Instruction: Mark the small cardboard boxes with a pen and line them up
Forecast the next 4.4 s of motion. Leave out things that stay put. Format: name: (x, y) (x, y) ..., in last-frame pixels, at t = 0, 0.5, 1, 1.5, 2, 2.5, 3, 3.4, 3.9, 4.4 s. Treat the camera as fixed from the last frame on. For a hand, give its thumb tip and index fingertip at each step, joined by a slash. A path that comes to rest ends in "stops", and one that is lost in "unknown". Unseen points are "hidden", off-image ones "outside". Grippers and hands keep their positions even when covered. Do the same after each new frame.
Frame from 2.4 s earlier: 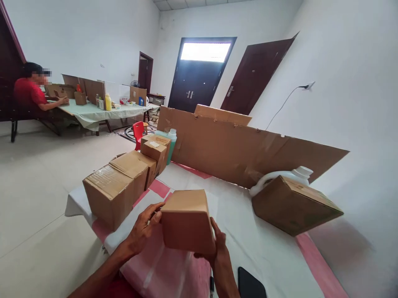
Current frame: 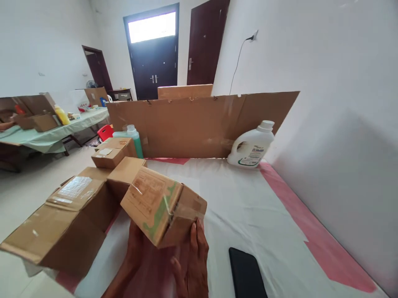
cardboard box with green print: (163, 207) (155, 250) (150, 233) (159, 271) (144, 268) outside outside outside outside outside
pen: (202, 256) (202, 256) (202, 256) (202, 256) (202, 256) (214, 276) outside outside outside (210, 287)
left hand: (139, 220)/(146, 206) outside/(152, 290) (136, 246)/(153, 220) (104, 213)/(134, 194) (124, 250)/(128, 213) outside/(153, 241) outside/(151, 246) outside/(150, 246) (148, 295)/(145, 236) (148, 292)/(146, 235)
right hand: (176, 253)/(195, 225) (190, 241)/(176, 237) unknown

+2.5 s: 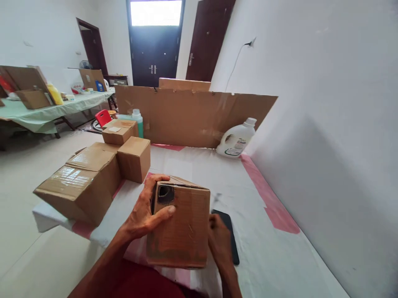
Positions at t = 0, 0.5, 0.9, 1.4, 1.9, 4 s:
cardboard box with green print: (180, 223) (171, 224) (168, 222) (178, 224) (177, 228) (154, 223)
pen: (201, 210) (227, 226) (240, 219) (211, 227) (197, 230) hidden
black smartphone: (229, 234) (229, 234) (229, 234) (229, 234) (218, 228) (197, 237)
left hand: (173, 206)/(169, 180) (176, 212)/(168, 182) (173, 214)/(167, 182) (168, 206)/(162, 179) (167, 205)/(162, 179) (162, 209)/(158, 181)
right hand: (205, 215)/(206, 222) (192, 210)/(186, 210) (203, 203)/(200, 203) (195, 213)/(198, 221) (217, 234)/(230, 234) (231, 224)/(178, 223)

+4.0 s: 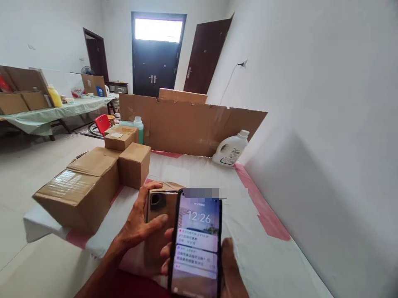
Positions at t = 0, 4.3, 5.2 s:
small plain cardboard box with black corner mark: (134, 164) (156, 180) (175, 195)
cardboard box with green print: (162, 228) (236, 160) (236, 160)
black smartphone: (197, 246) (234, 248) (234, 248)
left hand: (166, 215)/(161, 188) (134, 195)/(137, 184) (162, 185)/(157, 176)
right hand: (233, 230)/(182, 229) (181, 186)/(176, 178) (182, 219)/(191, 212)

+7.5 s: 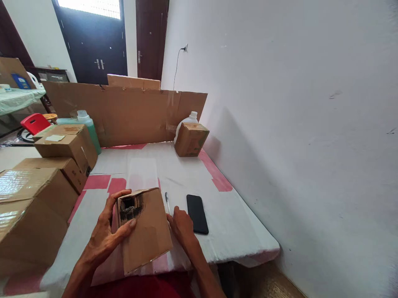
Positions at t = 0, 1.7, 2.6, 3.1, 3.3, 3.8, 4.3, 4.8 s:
small plain cardboard box with black corner mark: (144, 229) (147, 208) (134, 216) (134, 202) (135, 202) (135, 217) (165, 166) (202, 150)
black smartphone: (197, 214) (117, 241) (180, 200) (193, 215) (193, 215) (193, 209) stops
left hand: (133, 216)/(128, 194) (133, 226)/(135, 200) (122, 205)/(122, 191) (113, 181)/(125, 176) (108, 184)/(124, 180) (100, 222)/(109, 214) (147, 176)/(142, 159) (201, 151)/(194, 143)
right hand: (167, 214)/(172, 217) (146, 214)/(110, 247) (191, 190)/(173, 194) (196, 207)/(198, 217) (197, 207)/(200, 213) (157, 208)/(165, 192) (182, 172)/(172, 179) (216, 147)/(208, 151)

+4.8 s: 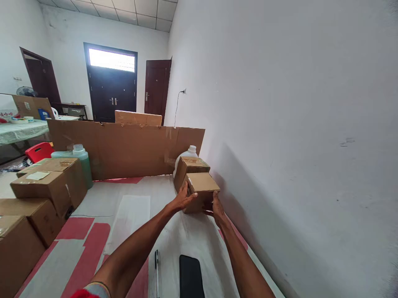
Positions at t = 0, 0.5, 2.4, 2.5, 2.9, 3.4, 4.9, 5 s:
small plain cardboard box with black corner mark: (201, 192) (199, 192) (194, 195) stops
flat taped cardboard box: outside outside (105, 243) (106, 246) (111, 211) (103, 236) outside outside
pen: (157, 272) (157, 272) (157, 272) (157, 272) (157, 272) (157, 272) (151, 273) (152, 278)
left hand: (199, 195)/(192, 182) (199, 204)/(186, 188) (79, 251)/(95, 213) (74, 244)/(94, 208) (85, 201)/(98, 192) (86, 227)/(90, 215) outside/(99, 272) outside/(100, 269)
right hand: (217, 190)/(209, 193) (202, 196)/(196, 200) (141, 244)/(138, 229) (137, 247)/(139, 228) (131, 213)/(138, 200) unknown

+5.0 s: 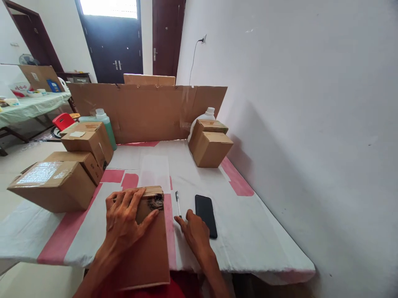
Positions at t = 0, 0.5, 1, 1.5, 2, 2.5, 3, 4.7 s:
flat taped cardboard box: (142, 240) (143, 238) (143, 238) (143, 236) (142, 240) (140, 239) (136, 246) (143, 230)
pen: (178, 204) (196, 199) (186, 201) (208, 193) (179, 207) stops
black smartphone: (206, 215) (206, 215) (206, 215) (206, 215) (203, 206) (199, 213) (155, 242) hidden
left hand: (155, 207)/(147, 189) (165, 215)/(149, 188) (163, 213)/(148, 189) (161, 212)/(146, 188) (158, 209)/(144, 188) (158, 212)/(144, 189) (153, 213)/(146, 194) (158, 199)/(146, 184)
right hand: (176, 214)/(184, 221) (178, 197)/(177, 197) (164, 201)/(163, 202) (184, 194)/(184, 200) (191, 211)/(198, 212) (197, 212)/(199, 213) (188, 212)/(152, 232) unknown

